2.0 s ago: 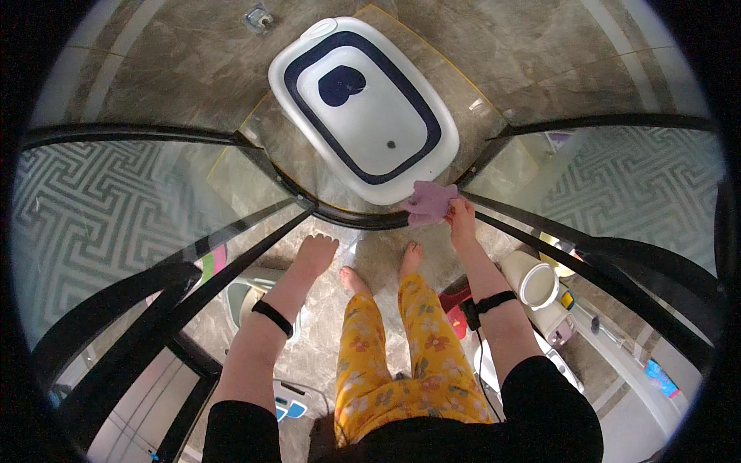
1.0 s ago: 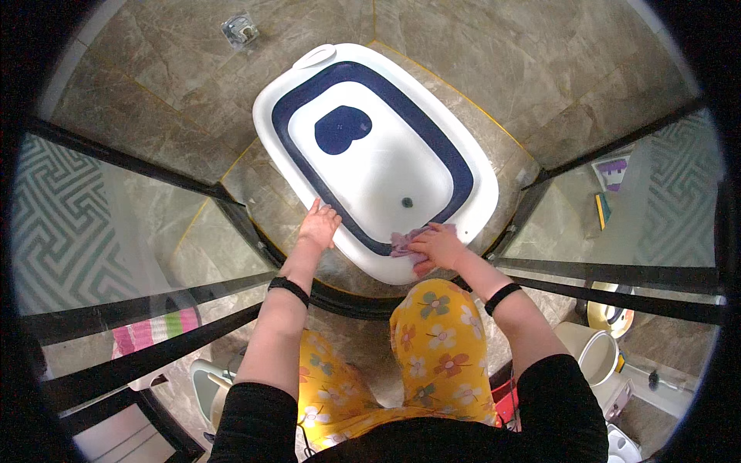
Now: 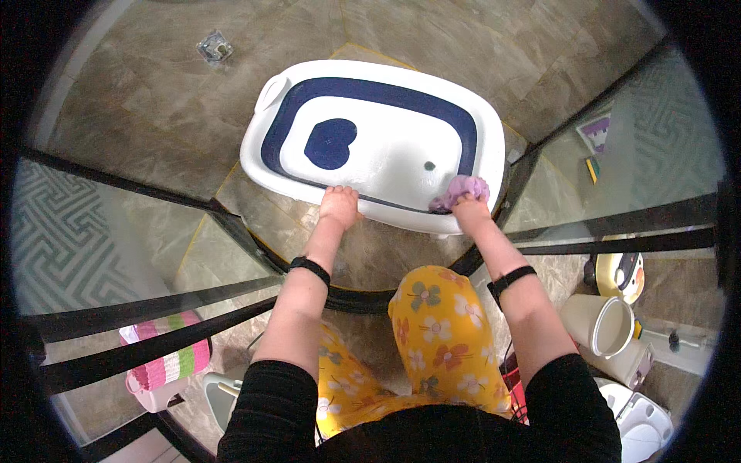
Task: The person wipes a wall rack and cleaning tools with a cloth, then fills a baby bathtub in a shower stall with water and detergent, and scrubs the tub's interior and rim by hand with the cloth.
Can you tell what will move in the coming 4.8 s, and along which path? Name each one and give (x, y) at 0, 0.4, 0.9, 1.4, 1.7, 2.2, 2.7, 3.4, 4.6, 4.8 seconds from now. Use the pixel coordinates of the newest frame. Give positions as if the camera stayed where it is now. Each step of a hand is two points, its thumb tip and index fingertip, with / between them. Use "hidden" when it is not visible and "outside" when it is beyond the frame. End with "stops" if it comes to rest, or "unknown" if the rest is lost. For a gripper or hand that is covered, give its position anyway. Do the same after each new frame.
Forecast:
white and navy baby bathtub: (373, 146) (367, 166) (388, 172) (381, 173) (371, 179) (370, 178) (371, 178) (366, 179) (378, 173) (365, 181)
purple cleaning cloth: (462, 191) (471, 200) (462, 173) (368, 208) (354, 207) (401, 214) (404, 186) (389, 200) (456, 196) (417, 221)
left hand: (362, 217)/(352, 195) (354, 249)/(350, 225) (359, 267)/(344, 247) (360, 250)/(350, 230) (348, 246)/(342, 240) (349, 247)/(344, 244) (348, 247)/(342, 246) (342, 251)/(336, 251) (351, 240)/(345, 243) (345, 246)/(339, 244)
right hand: (462, 220)/(456, 213) (450, 203)/(451, 201) (458, 176)/(454, 167) (389, 221)/(379, 219) (372, 219)/(355, 220) (413, 222)/(403, 223) (409, 214)/(395, 207) (394, 226)/(380, 221) (448, 211)/(447, 201) (421, 224)/(414, 219)

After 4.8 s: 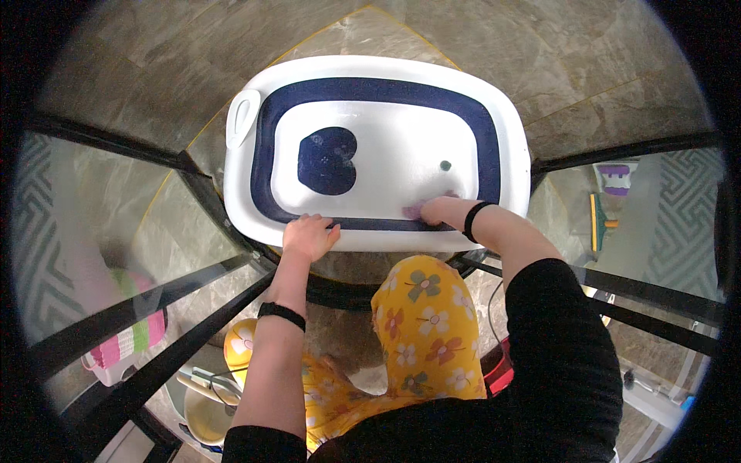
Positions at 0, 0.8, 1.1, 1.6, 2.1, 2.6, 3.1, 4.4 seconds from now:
white and navy baby bathtub: (376, 155) (389, 157) (399, 155) (390, 158) (393, 157) (393, 155) stops
purple cleaning cloth: (419, 210) (392, 222) (404, 221) (433, 222) (438, 219) (477, 184) (479, 143) (489, 183)
left hand: (341, 226)/(333, 221) (343, 217)/(342, 199) (336, 220)/(335, 213) (341, 217)/(338, 211) (332, 219)/(327, 221) (333, 223)/(329, 223) (345, 217)/(340, 217) (336, 224)/(331, 224)
right hand: (423, 214)/(415, 206) (390, 227)/(393, 222) (403, 228)/(394, 219) (442, 221)/(441, 220) (433, 219)/(441, 223) (478, 194)/(485, 176) (495, 156)/(492, 149) (490, 175)/(493, 171)

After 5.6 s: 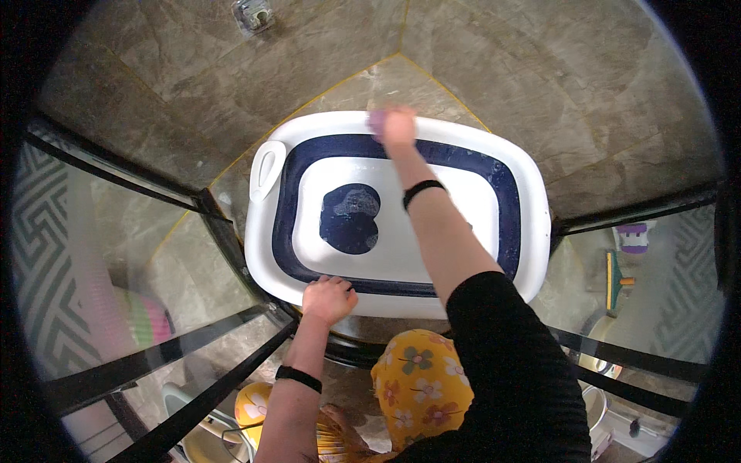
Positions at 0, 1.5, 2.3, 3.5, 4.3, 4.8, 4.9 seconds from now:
white and navy baby bathtub: (396, 215) (418, 209) (397, 214) (413, 213) (427, 214) stops
purple cleaning cloth: (381, 122) (459, 139) (342, 220) (455, 268) hidden hidden hidden
right hand: (394, 111)/(396, 111) (437, 138)/(449, 138) (357, 216)/(350, 205) (418, 275)/(427, 277) (416, 280)/(426, 275) (458, 281)/(462, 276) (444, 281)/(448, 280)

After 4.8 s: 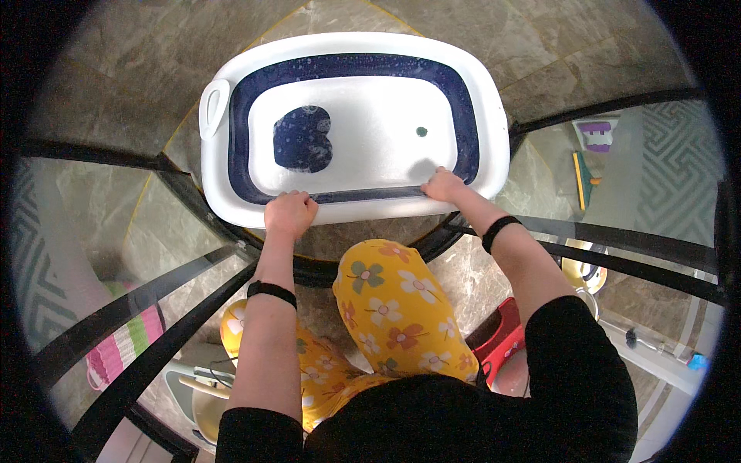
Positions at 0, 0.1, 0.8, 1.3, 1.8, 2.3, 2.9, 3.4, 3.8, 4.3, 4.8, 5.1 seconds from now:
white and navy baby bathtub: (353, 130) (356, 130) (352, 133) (357, 129) (339, 124) (322, 118) (322, 123) (327, 118) (323, 121) (329, 119) (320, 123) (318, 125)
purple cleaning cloth: hidden hidden hidden (430, 189) (381, 192) (349, 204) (427, 152) (447, 115) (439, 134) (420, 185) (397, 196) (433, 116)
left hand: (308, 202)/(303, 203) (309, 201)/(303, 203) (303, 197)/(296, 201) (297, 194)/(293, 200) (307, 186)/(301, 194) (280, 165)/(246, 154) (298, 167)/(292, 187) (302, 163)/(298, 180) (300, 166)/(297, 178) (301, 166)/(298, 178) (301, 168)/(296, 180) (299, 170)/(292, 183)
right hand: (407, 190)/(412, 186) (393, 193)/(399, 193) (365, 221)/(356, 196) (429, 214)/(424, 193) (396, 215)/(386, 190) (361, 221)/(357, 196) (426, 176)/(429, 166) (438, 139)/(442, 132) (436, 137)/(436, 130) (414, 184)/(409, 183) (413, 196)/(407, 194) (418, 130)/(417, 123)

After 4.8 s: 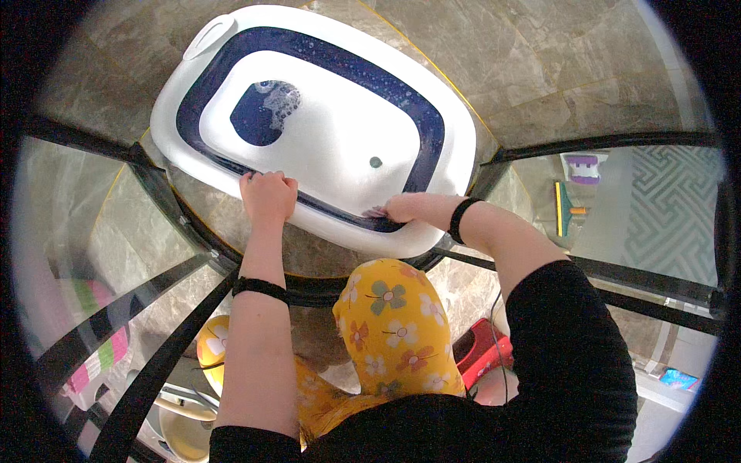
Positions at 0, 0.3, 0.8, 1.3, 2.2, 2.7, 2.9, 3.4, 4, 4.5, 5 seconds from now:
white and navy baby bathtub: (311, 130) (309, 132) (324, 122) (302, 136) (310, 129) (318, 130) (320, 131) (323, 127) stops
purple cleaning cloth: (377, 213) (422, 135) (311, 155) (320, 166) (285, 124) (321, 175) (316, 191) (406, 205) (452, 184) (429, 102) (360, 39)
left hand: (285, 177)/(278, 189) (283, 179)/(274, 192) (299, 173)/(289, 181) (277, 190)/(270, 198) (283, 186)/(276, 188) (292, 180)/(283, 159) (286, 181)/(278, 160) (284, 176)/(276, 174) (283, 179)/(276, 180) (286, 182)/(276, 178) (287, 186)/(279, 183)
right hand: (394, 214)/(387, 212) (406, 147)/(405, 140) (313, 171)/(305, 162) (312, 186)/(291, 174) (286, 150)/(278, 129) (309, 198)/(299, 190) (287, 209)/(285, 204) (406, 209)/(414, 199) (426, 193)/(450, 172) (432, 92)/(434, 87) (342, 42)/(341, 29)

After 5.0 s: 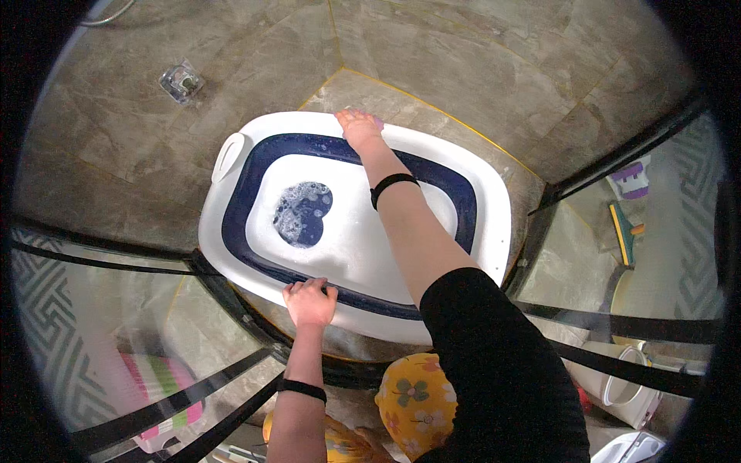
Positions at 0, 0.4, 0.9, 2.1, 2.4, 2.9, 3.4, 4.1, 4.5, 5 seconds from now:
white and navy baby bathtub: (353, 225) (342, 229) (354, 224) (365, 224) (379, 208) (387, 212) (392, 222) (385, 219) (381, 219) (378, 222)
purple cleaning cloth: (362, 119) (416, 157) (485, 228) (409, 318) (435, 295) (365, 300) (423, 296) (258, 254) (252, 209) (277, 218)
left hand: (326, 287)/(321, 282) (319, 287)/(316, 284) (320, 277)/(316, 285) (344, 314)/(347, 299) (330, 297)/(330, 279) (333, 308)/(326, 300) (355, 310)/(338, 284) (299, 285)/(272, 278) (295, 290)/(269, 283) (295, 291)/(265, 282)
right hand: (346, 129)/(341, 115) (424, 154)/(423, 139) (473, 234)/(496, 213) (412, 323)/(408, 303) (430, 291)/(427, 283) (375, 297)/(369, 285) (433, 289)/(418, 279) (255, 266)/(254, 254) (249, 235)/(242, 231) (271, 226)/(276, 220)

